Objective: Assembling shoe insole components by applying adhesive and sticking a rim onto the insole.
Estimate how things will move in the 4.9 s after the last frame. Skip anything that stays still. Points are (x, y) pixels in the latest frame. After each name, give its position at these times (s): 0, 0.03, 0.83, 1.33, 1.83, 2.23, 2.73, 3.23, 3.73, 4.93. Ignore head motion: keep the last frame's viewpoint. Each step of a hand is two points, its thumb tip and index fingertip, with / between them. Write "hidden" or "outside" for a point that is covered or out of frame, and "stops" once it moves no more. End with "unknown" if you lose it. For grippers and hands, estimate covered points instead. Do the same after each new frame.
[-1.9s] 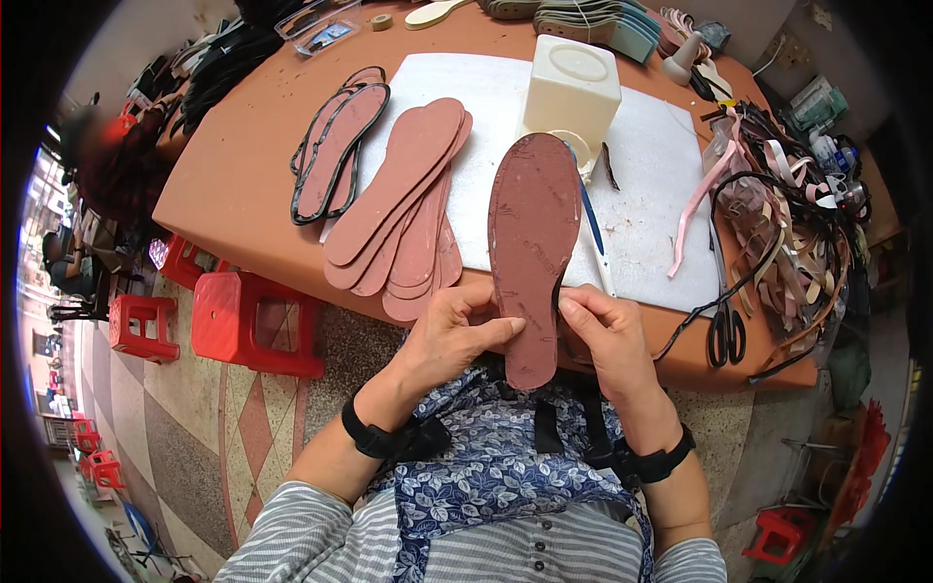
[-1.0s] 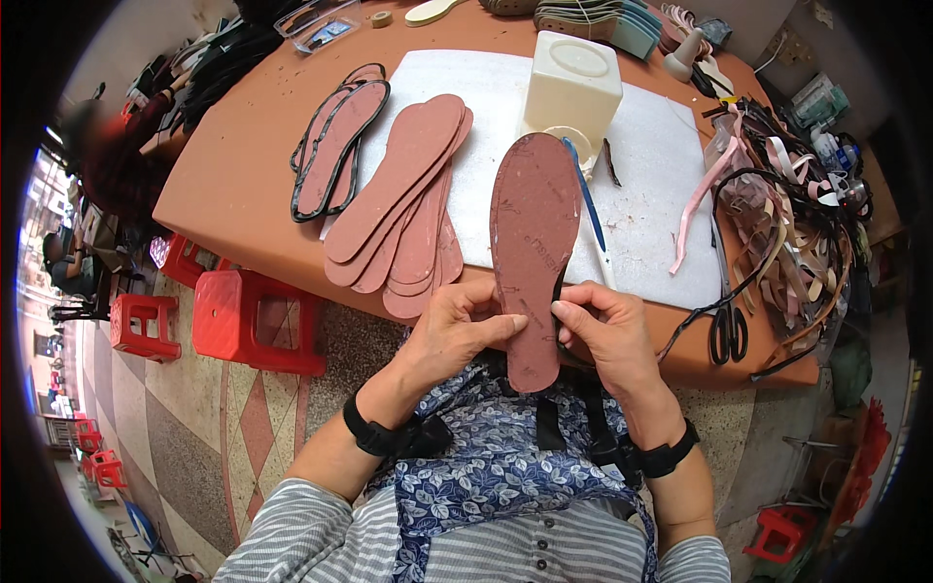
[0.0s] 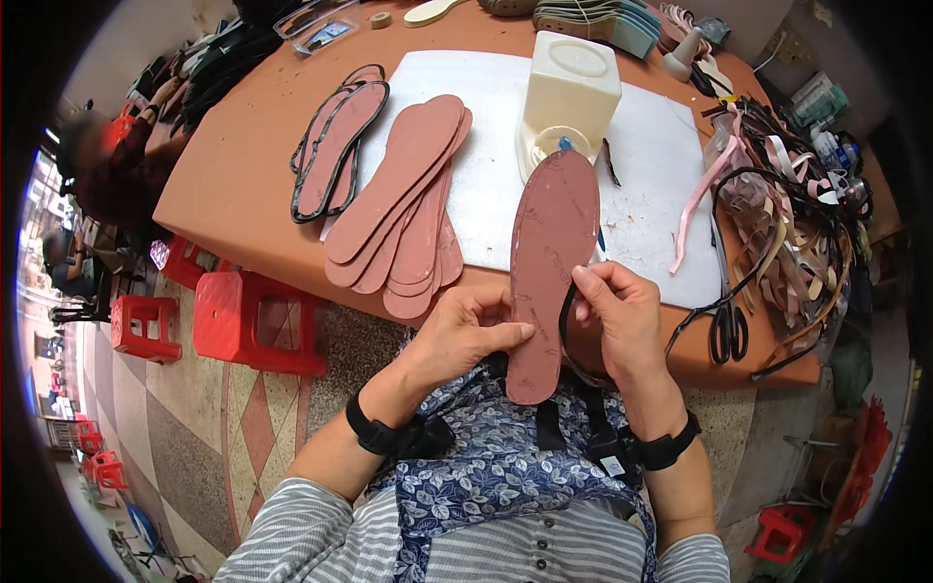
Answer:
reddish-brown insole: (548, 274) (549, 274) (529, 257) (524, 244) (495, 236) (410, 275) (484, 314) (483, 315) (492, 325) (493, 313)
black rim strip: (564, 321) (565, 320) (557, 301) (556, 301) (571, 318) (552, 337) (583, 331) (589, 328) (591, 318) (599, 283)
left hand: (531, 330)/(541, 313) (531, 331)/(541, 314) (519, 311)/(527, 292) (518, 302)/(518, 296) (520, 327)/(540, 305) (518, 328)/(537, 317) (500, 318)/(526, 313) (493, 314)/(518, 309) (487, 315)/(510, 302) (496, 296)/(512, 275)
right hand: (577, 269)/(568, 281) (577, 268)/(569, 280) (549, 311)/(545, 315) (550, 320)/(547, 326) (571, 325)/(582, 324) (557, 346)/(569, 343) (608, 321)/(605, 319) (619, 327)/(615, 332) (621, 338)/(619, 325) (601, 328)/(609, 317)

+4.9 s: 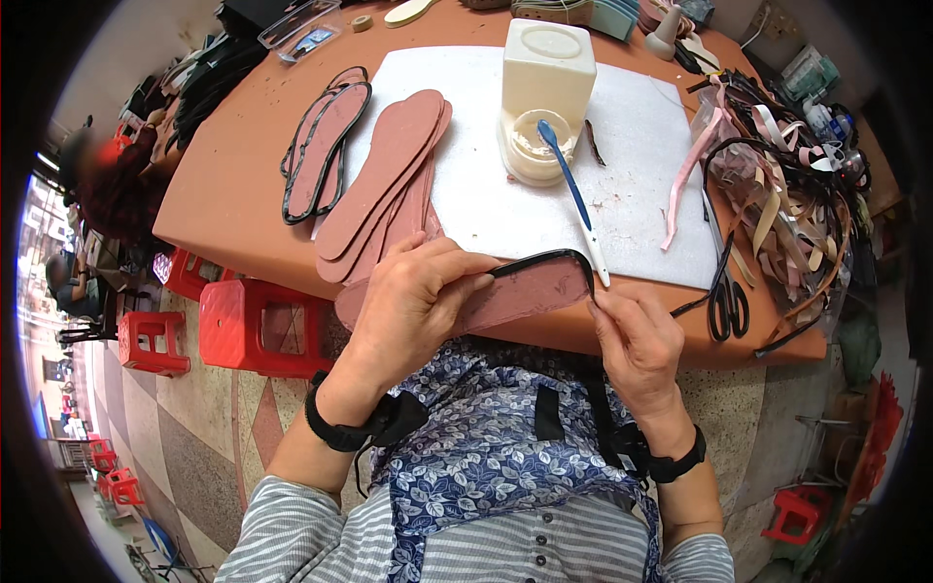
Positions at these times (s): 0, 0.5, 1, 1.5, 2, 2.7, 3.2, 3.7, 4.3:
reddish-brown insole: (478, 299) (485, 299) (493, 302) (501, 301) (506, 301) (535, 315) (527, 324) stops
black rim strip: (585, 262) (590, 260) (592, 260) (597, 257) (601, 255) (593, 269) (561, 290) stops
left hand: (480, 281)/(494, 260) (482, 281)/(496, 262) (494, 284)/(502, 268) (496, 283)/(507, 268) (499, 283)/(509, 266) (524, 286)/(532, 261) (524, 292)/(533, 276) (525, 296)/(542, 273) (535, 293)/(544, 275)
right hand: (592, 309)/(599, 297) (578, 311)/(587, 305) (577, 309)/(585, 306) (575, 302)/(574, 304) (574, 295)/(568, 301) (587, 301)/(588, 300) (570, 314)/(570, 308) stops

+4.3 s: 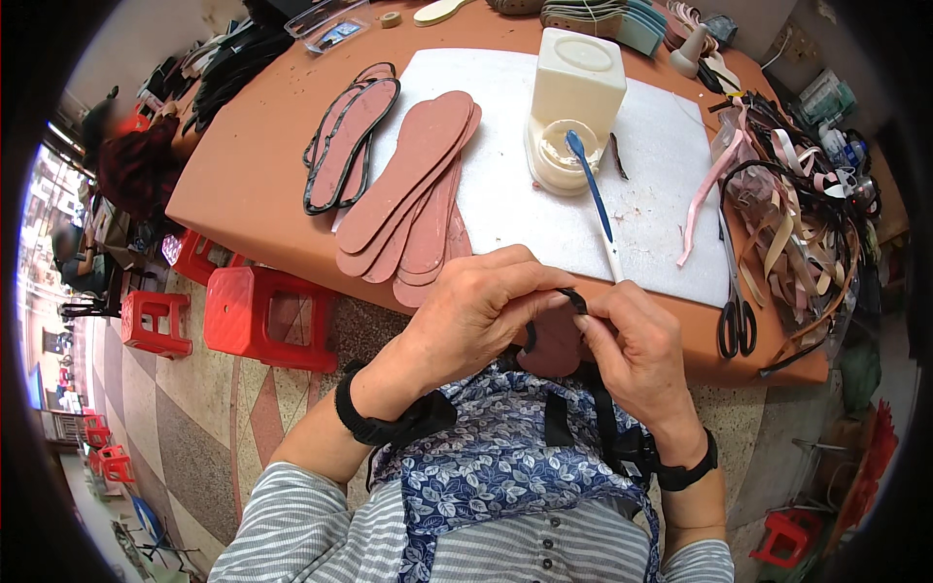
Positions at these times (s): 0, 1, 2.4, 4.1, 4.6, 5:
black rim strip: (577, 300) (571, 293) (563, 288) (568, 309) stops
left hand: (558, 299)/(568, 282) (540, 282)/(549, 268) (524, 261)/(532, 254) (542, 288)/(546, 290) (533, 278)/(536, 283) (528, 278)/(531, 281)

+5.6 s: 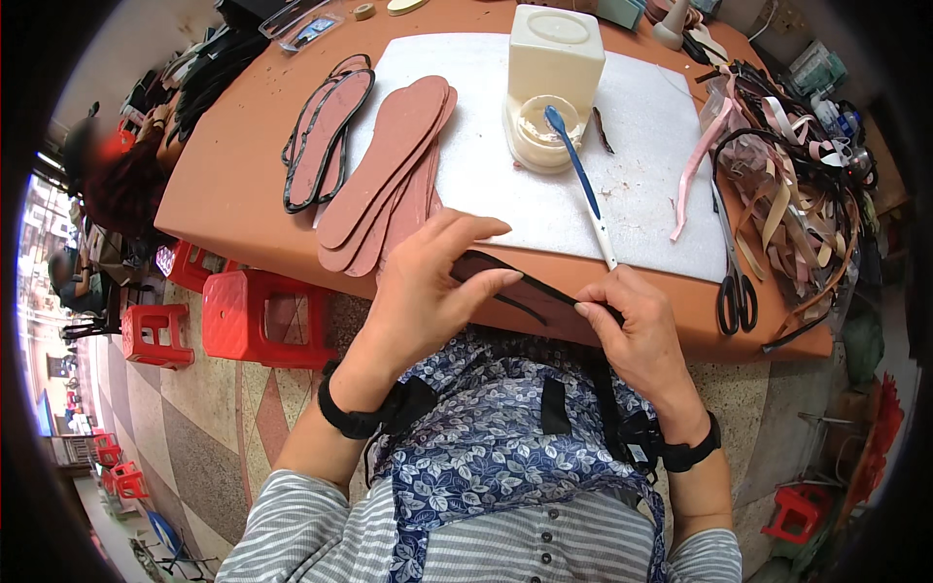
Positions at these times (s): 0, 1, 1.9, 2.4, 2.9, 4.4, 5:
reddish-brown insole: (536, 302) (538, 321) (524, 317) (520, 313) (516, 315) (512, 319) (508, 318)
black rim strip: (551, 291) (564, 313) (556, 308) (554, 303) stops
left hand: (510, 273)/(505, 239) (509, 313)/(535, 298) (494, 304)/(510, 297) (491, 301)/(506, 290) (498, 303)/(508, 288) (518, 306)/(523, 292) (516, 299)/(515, 290)
right hand: (584, 305)/(585, 300) (589, 312)/(589, 307) (597, 314)/(592, 314) (600, 322)/(595, 313) (604, 314)/(599, 307) (605, 316)/(607, 321) (611, 311)/(610, 318)

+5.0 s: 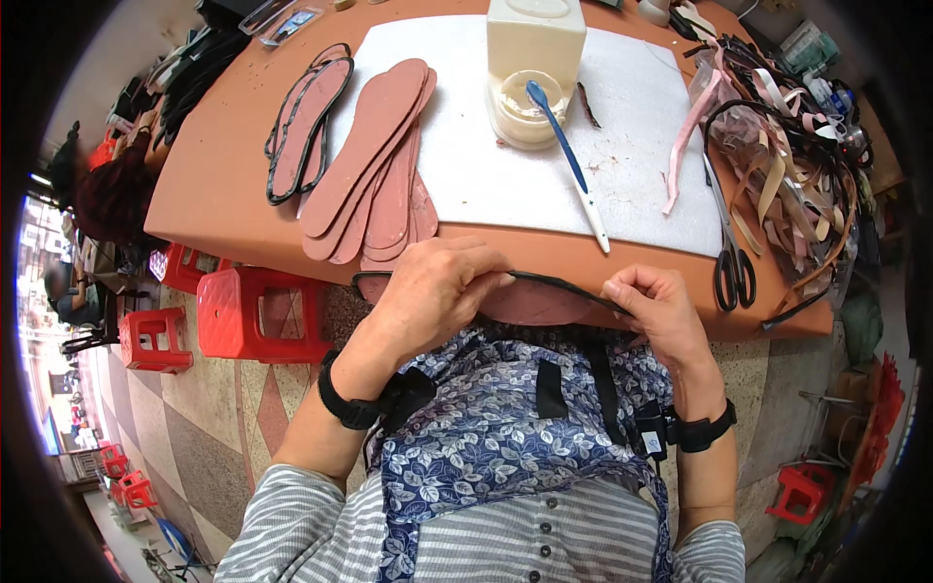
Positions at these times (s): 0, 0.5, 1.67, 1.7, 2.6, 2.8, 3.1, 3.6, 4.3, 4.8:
right hand: (604, 289)/(603, 296) (596, 305)/(597, 302) (596, 308)/(593, 297) (596, 309)/(593, 297) (606, 310)/(612, 312) (608, 306)/(611, 307) (610, 299)/(613, 301) (587, 314)/(597, 312) (601, 305)/(605, 303) (606, 304)/(607, 303)

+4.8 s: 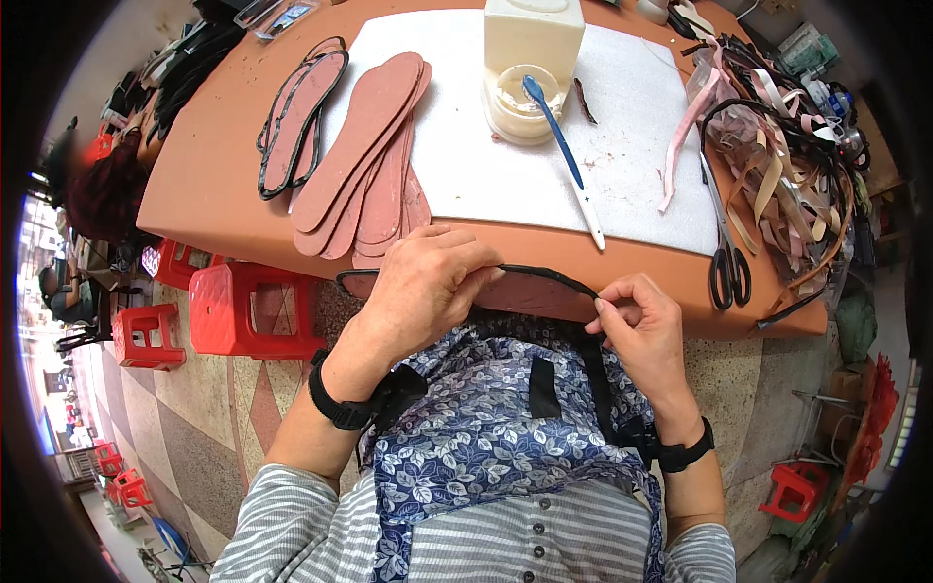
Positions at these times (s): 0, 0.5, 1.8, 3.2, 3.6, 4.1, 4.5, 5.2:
reddish-brown insole: (485, 291) (487, 291) (488, 288) (512, 302) (486, 300) (485, 284) stops
black rim strip: (536, 271) (538, 270) (543, 262) (539, 265) (538, 256) (528, 231) (527, 227) (521, 224)
left hand: (494, 273)/(491, 261) (492, 273)/(489, 263) (489, 262)/(481, 261) (537, 280)/(533, 266) (517, 257)/(521, 252) (503, 228)/(506, 224) (494, 218)/(500, 214) (479, 204)/(486, 203)
right hand: (601, 301)/(602, 301) (600, 303)/(599, 302) (596, 296)/(597, 305) (563, 289)/(558, 283) (563, 295)/(560, 291) (539, 302)/(537, 291) (523, 298)/(531, 287) (518, 293)/(528, 282)

